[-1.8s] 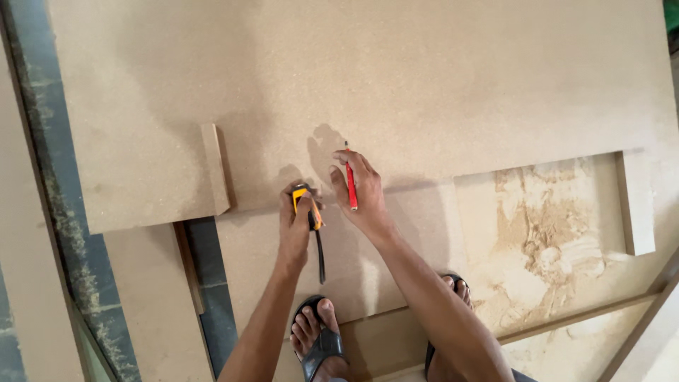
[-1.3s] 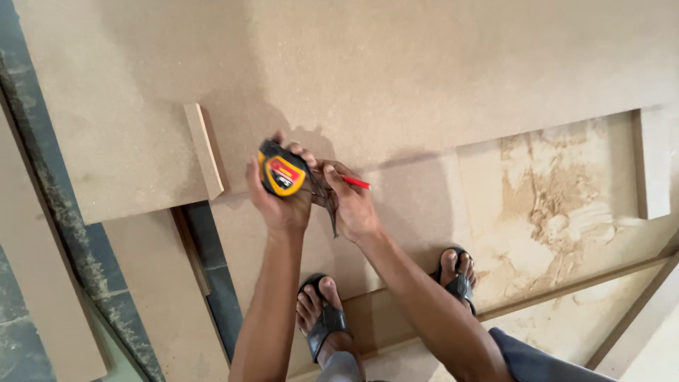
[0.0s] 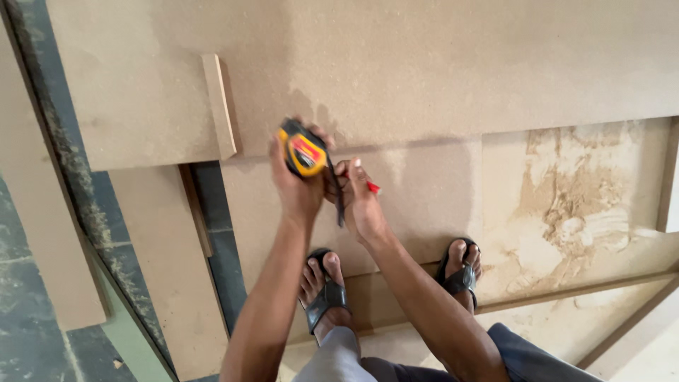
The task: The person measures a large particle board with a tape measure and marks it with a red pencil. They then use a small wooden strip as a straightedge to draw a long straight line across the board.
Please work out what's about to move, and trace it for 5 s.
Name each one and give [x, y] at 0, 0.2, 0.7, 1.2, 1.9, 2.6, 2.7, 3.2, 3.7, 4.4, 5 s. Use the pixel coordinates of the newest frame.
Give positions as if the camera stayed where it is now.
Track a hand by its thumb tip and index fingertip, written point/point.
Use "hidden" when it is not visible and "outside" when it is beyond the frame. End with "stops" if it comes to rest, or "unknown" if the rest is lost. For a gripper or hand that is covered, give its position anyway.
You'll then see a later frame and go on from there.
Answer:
yellow and black tape measure: [302, 151] [314, 164] [301, 151] [327, 190] [305, 176] [304, 143] [305, 147] [312, 166] stops
red pencil: [371, 187] [374, 190] [390, 178] [375, 177] [402, 156] [395, 155] [388, 155] [365, 161] stops
left hand: [269, 135]/[299, 120] [285, 151]/[316, 136] [301, 143]/[303, 130] [342, 191]/[328, 165] [312, 167]/[307, 163] [312, 129]/[294, 110] [315, 144]/[295, 125] [321, 169]/[304, 142] stops
right hand: [359, 162]/[336, 174] [367, 155]/[343, 170] [377, 156]/[371, 157] [351, 181]/[353, 163] [383, 146]/[388, 127] [379, 143]/[381, 128] [375, 143]/[376, 130] [356, 154]/[354, 135] stops

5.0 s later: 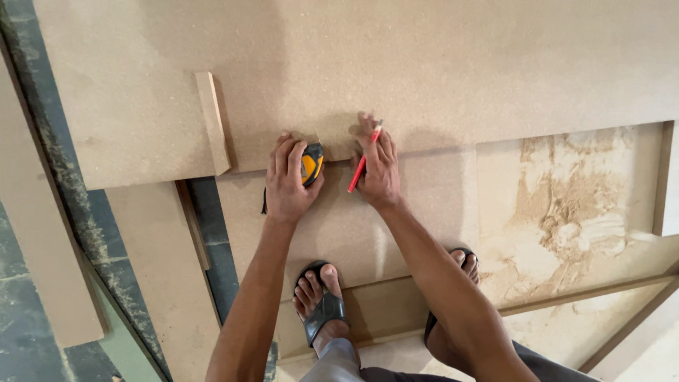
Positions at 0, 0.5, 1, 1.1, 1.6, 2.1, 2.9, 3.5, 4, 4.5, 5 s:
yellow and black tape measure: [310, 164] [310, 163] [310, 165] [310, 165] [309, 164] [308, 165] [309, 164] [308, 166] [308, 166] [294, 162] [303, 164]
red pencil: [365, 157] [380, 149] [369, 156] [365, 159] stops
left hand: [319, 168]/[303, 143] [319, 168]/[303, 142] [320, 168]/[303, 142] [320, 168]/[303, 142] [321, 168]/[300, 143] [320, 168]/[300, 146] [320, 168]/[301, 146] [321, 169]/[300, 145] [321, 171]/[295, 139] [310, 165]/[276, 140] [313, 168]/[294, 141]
right hand: [356, 155]/[357, 133] [365, 145]/[382, 121] [357, 148]/[367, 125] [355, 153]/[357, 132] [356, 153]/[357, 136] stops

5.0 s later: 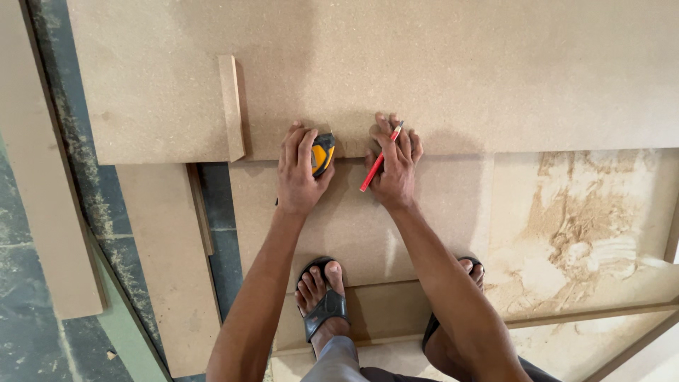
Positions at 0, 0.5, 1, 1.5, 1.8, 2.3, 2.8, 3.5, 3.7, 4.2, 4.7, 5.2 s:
left hand: [330, 160]/[314, 130] [330, 159]/[315, 129] [331, 153]/[315, 121] [333, 148]/[317, 116] [331, 152]/[315, 119] [332, 150]/[315, 117] [331, 150]/[314, 118] [331, 150]/[317, 118] [330, 150]/[318, 118] [330, 149]/[313, 128] stops
right hand: [371, 152]/[374, 133] [372, 151]/[375, 131] [372, 147]/[377, 122] stops

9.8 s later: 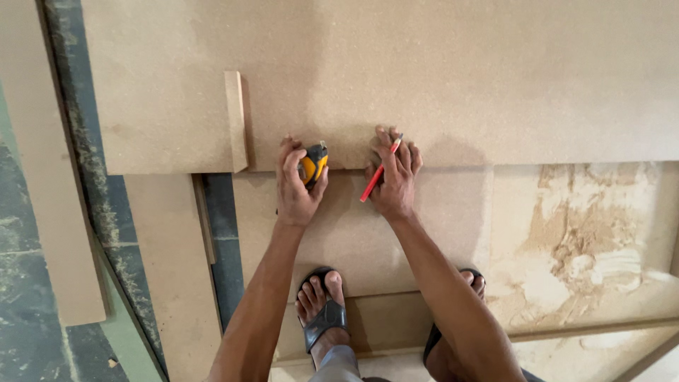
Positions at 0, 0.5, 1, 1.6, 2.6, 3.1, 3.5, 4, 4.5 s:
left hand: [326, 166]/[303, 149] [327, 164]/[315, 147] [326, 163]/[317, 147] [324, 166]/[316, 147] [324, 162]/[316, 142] stops
right hand: [371, 164]/[376, 140] [370, 165]/[374, 143] [365, 166]/[372, 149] [354, 173]/[366, 151] [356, 165]/[366, 144] [362, 163]/[371, 145] stops

